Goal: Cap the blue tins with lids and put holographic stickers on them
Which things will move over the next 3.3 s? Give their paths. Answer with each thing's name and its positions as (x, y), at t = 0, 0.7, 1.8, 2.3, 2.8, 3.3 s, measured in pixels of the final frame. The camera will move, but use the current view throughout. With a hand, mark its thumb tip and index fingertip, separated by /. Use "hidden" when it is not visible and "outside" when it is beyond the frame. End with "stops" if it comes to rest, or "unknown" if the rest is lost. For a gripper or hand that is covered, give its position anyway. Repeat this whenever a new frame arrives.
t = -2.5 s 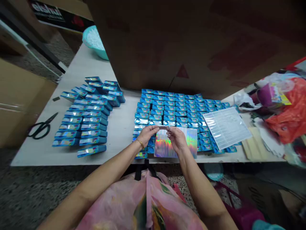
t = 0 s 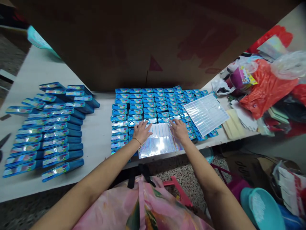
holographic sticker strip: hidden hidden (127, 129) (111, 119) (114, 119) (115, 119)
left hand: (152, 133)/(153, 125) (152, 132)/(153, 124) (123, 130)/(123, 129) (106, 120)/(104, 117) (109, 121)/(108, 118) (109, 126)/(113, 122)
right hand: (171, 127)/(169, 122) (169, 126)/(168, 122) (133, 127)/(134, 127) (119, 118)/(119, 119) (119, 118)/(120, 119) (126, 122)/(122, 116)

